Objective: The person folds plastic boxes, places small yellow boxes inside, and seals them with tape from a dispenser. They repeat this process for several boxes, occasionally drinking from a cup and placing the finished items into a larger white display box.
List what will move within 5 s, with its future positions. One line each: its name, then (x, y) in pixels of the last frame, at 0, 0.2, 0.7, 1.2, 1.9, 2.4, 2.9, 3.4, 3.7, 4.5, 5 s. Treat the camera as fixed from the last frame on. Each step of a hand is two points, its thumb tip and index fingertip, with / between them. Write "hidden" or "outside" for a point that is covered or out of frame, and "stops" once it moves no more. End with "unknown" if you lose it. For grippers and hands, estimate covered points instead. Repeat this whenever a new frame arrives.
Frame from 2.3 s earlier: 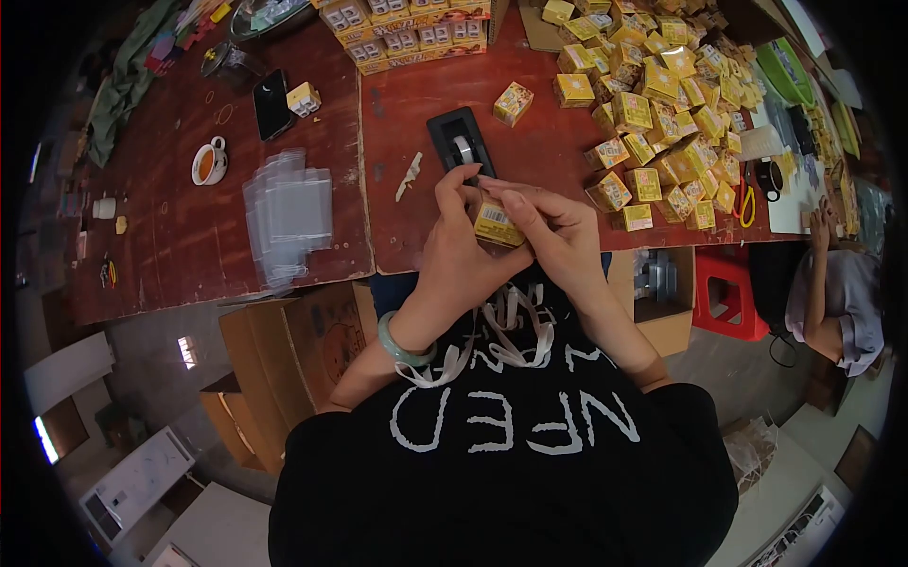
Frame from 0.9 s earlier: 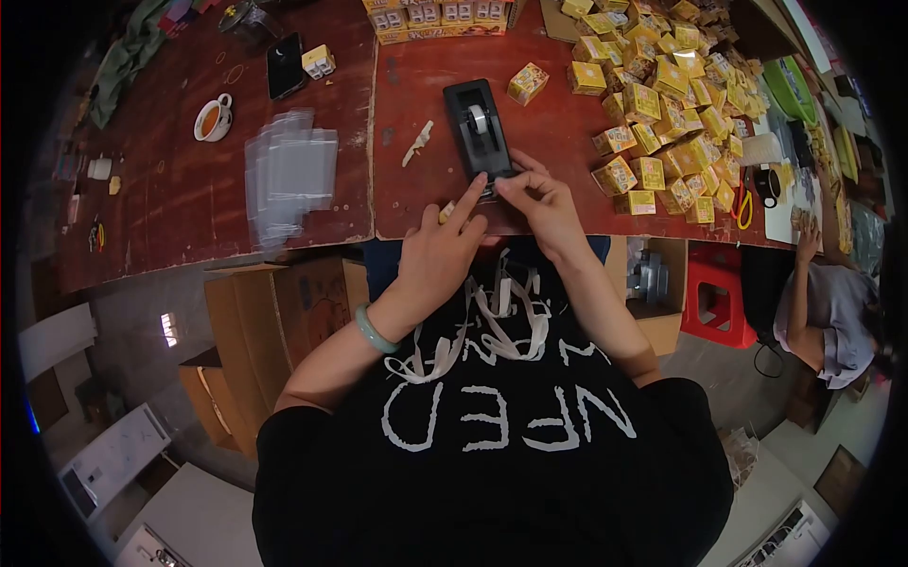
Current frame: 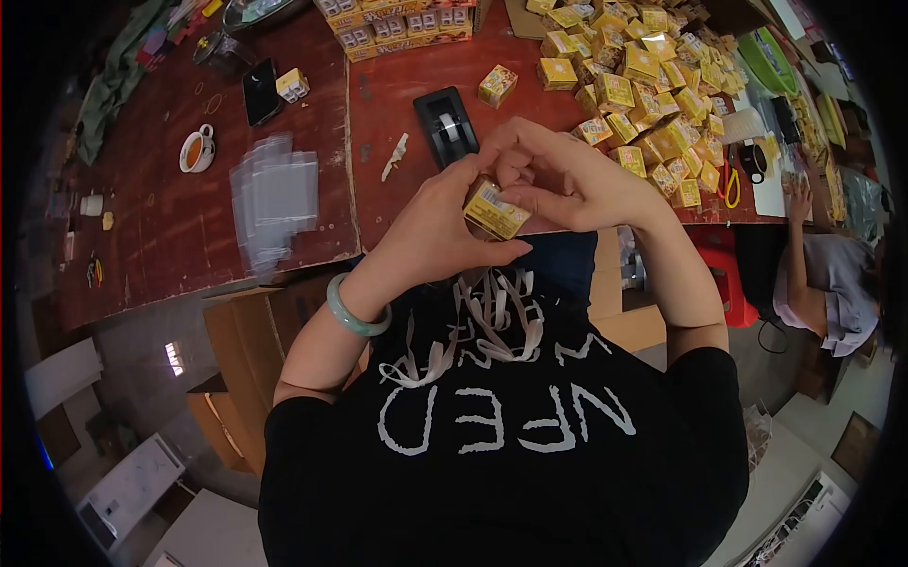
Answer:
clear plastic box with a small yellow box inside: (497, 211) (494, 199) (503, 176) (495, 194) (468, 207) (411, 152) (414, 167) (445, 214) (448, 198) (483, 166) (478, 164)
yellow and white keychain toy: (541, 4) (541, 4) (541, 4) (541, 4) (541, 4) outside (552, 48) (530, 146) (527, 149) (485, 154) (477, 157)
left hand: (520, 247)/(498, 184) (526, 235)/(497, 175) (537, 212)/(502, 142) (523, 217)/(500, 148) (494, 214)/(478, 170) (450, 169)/(413, 123) (459, 180)/(420, 135) (482, 229)/(445, 174) (488, 213)/(440, 151) (519, 173)/(461, 129) (530, 191)/(433, 108)
right hand: (510, 199)/(484, 159) (516, 165)/(521, 120) (503, 182)/(509, 163) (502, 196)/(491, 147) (492, 177)/(500, 183) (535, 7)/outside (547, 69)/(581, 31) (518, 168)/(536, 123) (531, 167)/(518, 127) (513, 133)/(485, 102) (483, 195)/(470, 137)

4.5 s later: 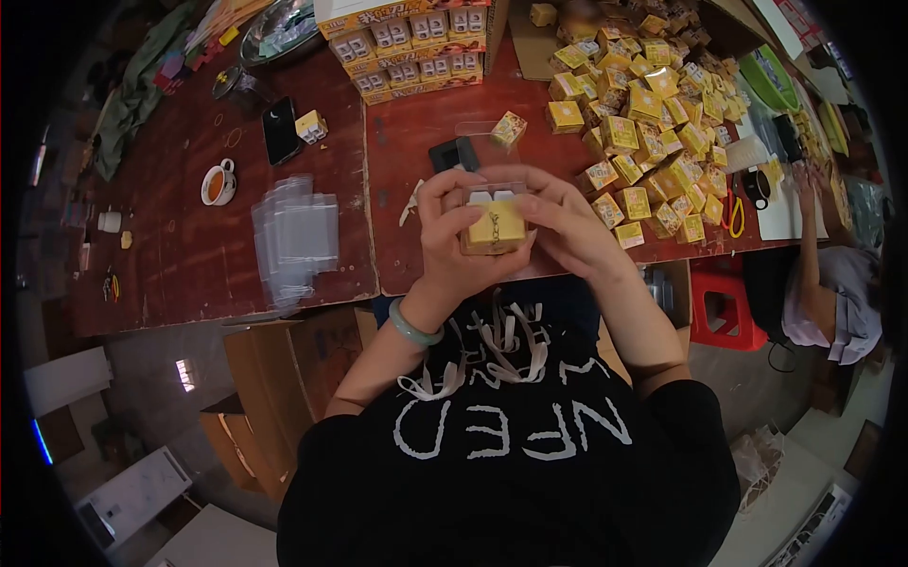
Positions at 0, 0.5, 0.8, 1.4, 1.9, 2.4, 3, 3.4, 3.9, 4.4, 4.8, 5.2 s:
clear plastic box with a small yellow box inside: (494, 227) (490, 225) (494, 219) (489, 224) (465, 274) (461, 273) (503, 277) (508, 260) (515, 248) (392, 110) outside outside
yellow and white keychain toy: (495, 217) (487, 221) (492, 216) (483, 221) hidden hidden (501, 289) (507, 266) (512, 253) (362, 69) outside outside
left hand: (527, 229)/(473, 196) (537, 245)/(448, 172) (536, 231)/(451, 158) (535, 235)/(454, 162) (477, 290)/(471, 285) (473, 288)/(470, 283) (533, 305)/(509, 240) (536, 290)/(513, 226) (546, 273)/(511, 181) (369, 167)/(442, 140) (344, 232)/(270, 222) (330, 237)/(268, 218)
right hand: (521, 196)/(495, 164) (494, 254)/(482, 204) (493, 242)/(479, 195) (494, 242)/(478, 225) (495, 221)/(495, 216) (489, 248)/(488, 249) (527, 260)/(491, 231) (528, 218)/(531, 167) (529, 252)/(515, 195) (438, 103)/(381, 43) outside (362, 92)/(343, 70)

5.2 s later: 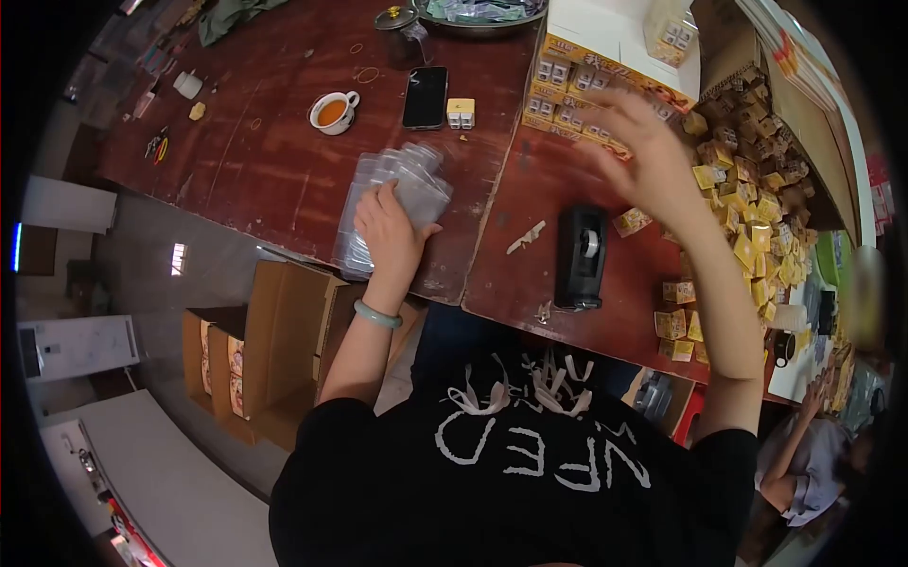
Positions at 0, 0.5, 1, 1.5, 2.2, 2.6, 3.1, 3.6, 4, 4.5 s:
clear plastic folding box: (407, 191) (509, 256) (564, 307) (534, 267) (546, 259) (572, 266) (601, 274) (604, 292) (601, 294) (600, 308)
small yellow printed box: (631, 221) (631, 221) (631, 221) (630, 220) (647, 222) (602, 254) (597, 276) (603, 287) (602, 289) (599, 306)
left hand: (438, 230)/(391, 181) (523, 263)/(504, 210) (580, 332)/(577, 271) (556, 298)/(541, 230) (569, 279)/(550, 214) (589, 285)/(571, 222) (606, 305)/(592, 251) (609, 317)/(591, 245) (605, 316)/(590, 246) (608, 333)/(591, 263)
right hand: (585, 140)/(581, 108) (515, 308)/(509, 261) (591, 327)/(595, 262) (624, 224)/(646, 215) (637, 231)/(660, 215) (608, 279)/(612, 244) (632, 262)/(618, 238) (607, 300)/(615, 263) (620, 293)/(620, 263) (613, 305)/(616, 279)

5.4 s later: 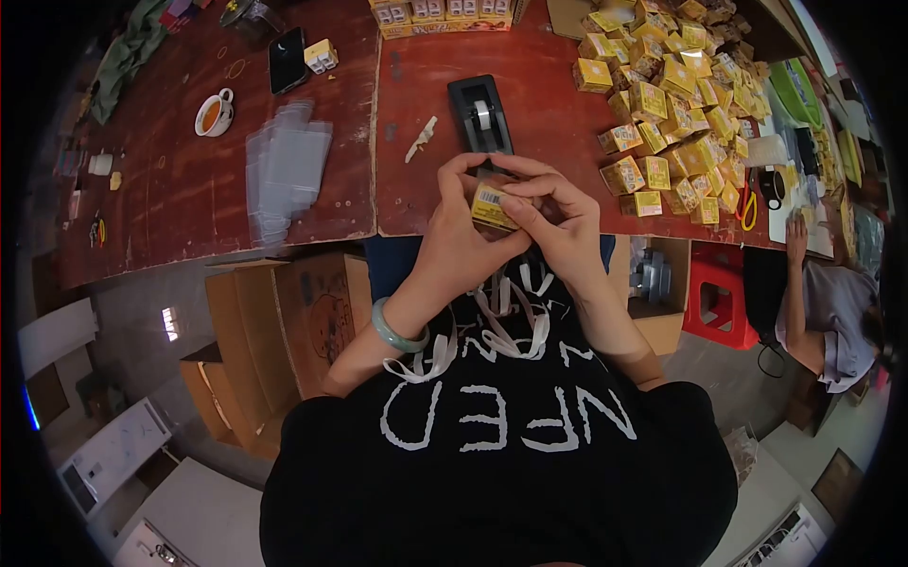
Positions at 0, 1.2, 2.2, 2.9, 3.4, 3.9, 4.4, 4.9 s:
clear plastic folding box: (497, 208) (481, 230) (531, 237) (505, 170) (552, 246) (445, 149) (460, 143) (520, 157)
small yellow printed box: (495, 206) (481, 224) (540, 210) (479, 150) (539, 238) (437, 159) (451, 149) (512, 169)
yellow and white keychain toy: outside outside outside outside outside outside (587, 36) (577, 67)
left hand: (531, 227)/(482, 162) (487, 241)/(483, 206) (557, 249)/(544, 180) (512, 206)/(444, 127) (557, 235)/(555, 197) (474, 166)/(442, 124) (491, 157)/(456, 109) (557, 186)/(503, 121)
right hand: (512, 203)/(507, 184) (524, 204)/(522, 202) (587, 142)/(606, 115) (551, 200)/(540, 187) (574, 213)/(585, 212) outside (596, 52)/(605, 19) (589, 101)/(609, 43)

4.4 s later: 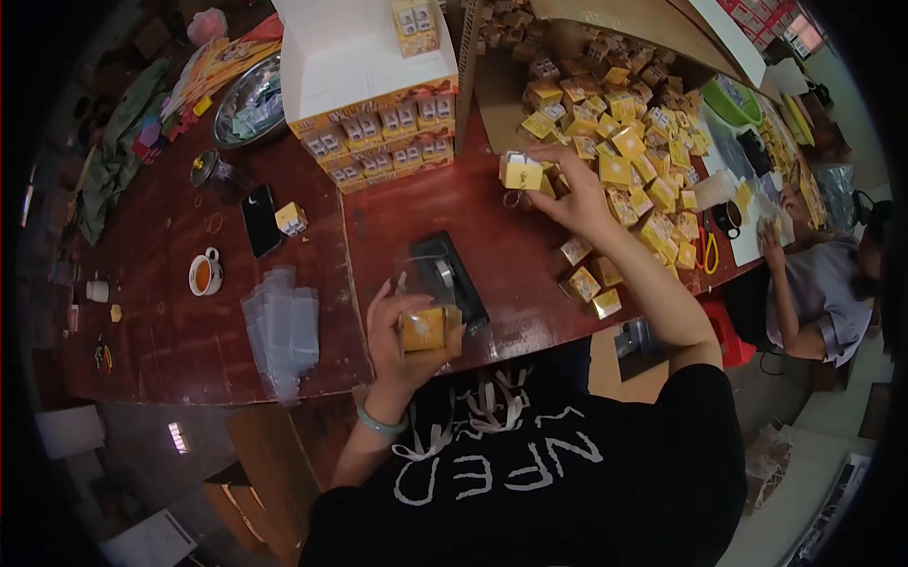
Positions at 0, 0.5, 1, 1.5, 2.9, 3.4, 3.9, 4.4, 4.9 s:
clear plastic folding box: (428, 323) (479, 324) (466, 326) (462, 315) (465, 357) (451, 380) (451, 367) (472, 383) (508, 407)
small yellow printed box: (423, 330) (474, 332) (465, 331) (458, 326) hidden (465, 397) (475, 408) (487, 422) (501, 437)
yellow and white keychain toy: (521, 172) (513, 292) (483, 341) (478, 343) (462, 365) (449, 384) (467, 389) (487, 394) (510, 400)
left hand: (457, 324)/(419, 300) (514, 339)/(459, 301) (510, 337)/(447, 298) (501, 328)/(439, 292) (515, 344)/(429, 310) (470, 388)/(457, 378) (466, 378)/(459, 376) (468, 377)/(458, 373) (544, 418)/(511, 359)
right hand: (531, 185)/(533, 151) (522, 288)/(529, 243) (499, 339)/(485, 291) (503, 344)/(483, 296) (478, 370)/(460, 361) (497, 348)/(496, 331) (472, 319)/(468, 322) (491, 338)/(489, 336) (541, 402)/(507, 394)

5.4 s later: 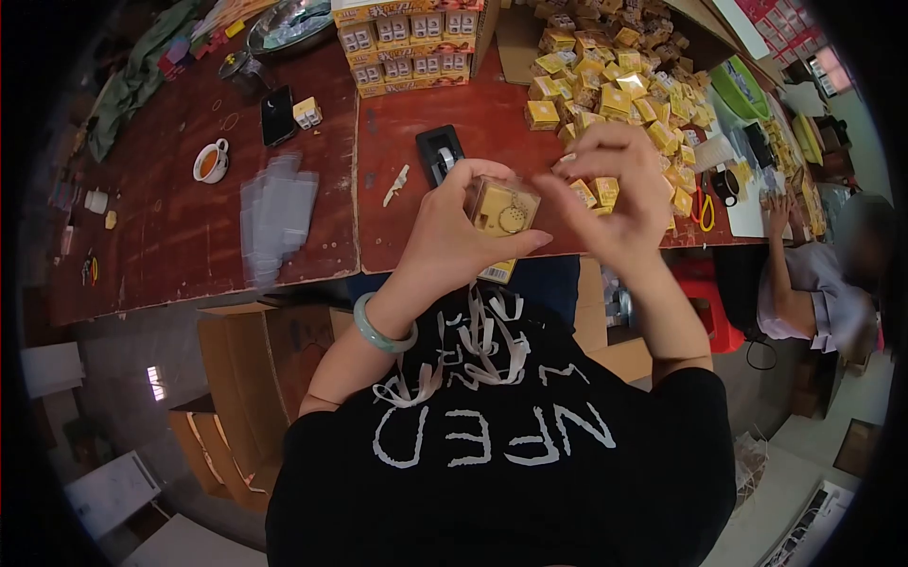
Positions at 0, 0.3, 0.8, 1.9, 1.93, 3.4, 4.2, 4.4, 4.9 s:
clear plastic folding box: (502, 217) (512, 216) (423, 187) outside outside outside hidden hidden hidden
small yellow printed box: (497, 269) (504, 266) (414, 225) outside outside outside hidden hidden hidden
yellow and white keychain toy: (505, 208) (513, 210) (443, 170) outside outside outside hidden hidden hidden
clear plastic folding box: hidden hidden (221, 165) (271, 177) (272, 176) (348, 163) (388, 163) (408, 163) (427, 160)
small yellow printed box: hidden hidden hidden hidden hidden hidden (522, 161) (518, 161) (448, 122)
left hand: (541, 244)/(509, 180) (546, 244)/(501, 149) (373, 135)/(465, 111) (311, 199)/(255, 176) (313, 200)/(258, 177) (385, 185)/(338, 141) (421, 186)/(372, 137) (436, 193)/(387, 141) (461, 190)/(410, 136)
right hand: (543, 178)/(563, 153) (514, 209)/(512, 174) (489, 190)/(393, 119) (370, 66)/(363, 44) (362, 87)/(355, 69) (506, 91)/(510, 80) (519, 161)/(508, 146) (508, 177)/(518, 148) (457, 157)/(458, 110)

